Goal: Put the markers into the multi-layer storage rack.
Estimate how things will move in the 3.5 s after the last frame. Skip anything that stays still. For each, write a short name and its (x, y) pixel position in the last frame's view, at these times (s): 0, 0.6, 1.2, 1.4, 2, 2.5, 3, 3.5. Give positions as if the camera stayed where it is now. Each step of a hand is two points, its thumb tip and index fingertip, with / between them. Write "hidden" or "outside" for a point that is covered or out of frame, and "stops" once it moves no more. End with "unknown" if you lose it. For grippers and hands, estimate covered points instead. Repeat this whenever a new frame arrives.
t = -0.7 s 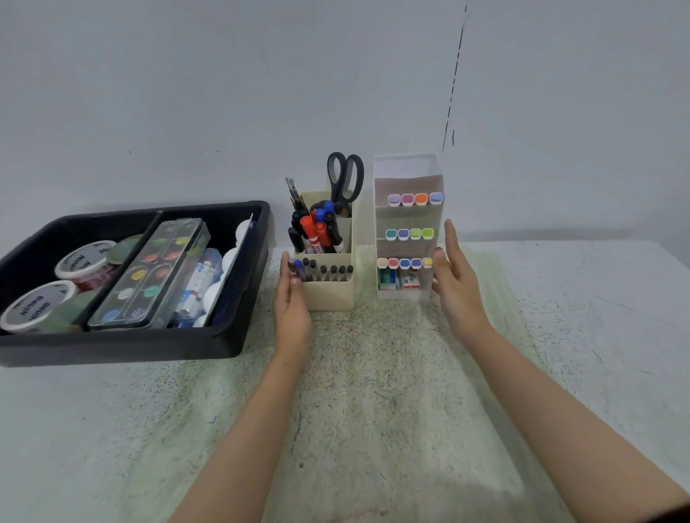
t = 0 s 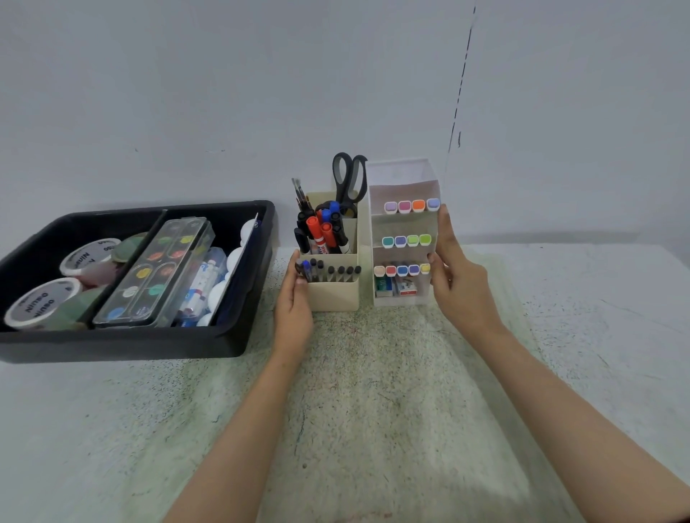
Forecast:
black plastic tray of art supplies: (140, 281) (140, 281) (140, 281) (140, 281) (140, 281) (143, 281) (153, 283) (172, 277)
left hand: (297, 277)/(295, 250) (297, 277)/(294, 250) (299, 287)/(300, 267) (300, 298)/(287, 262) (47, 326)/(51, 303) outside outside outside
right hand: (434, 255)/(449, 207) (428, 259)/(442, 213) (430, 263)/(442, 218) (435, 264)/(450, 218) (269, 323)/(259, 292) (240, 302)/(239, 277) (252, 302)/(258, 277) (275, 297)/(281, 271)

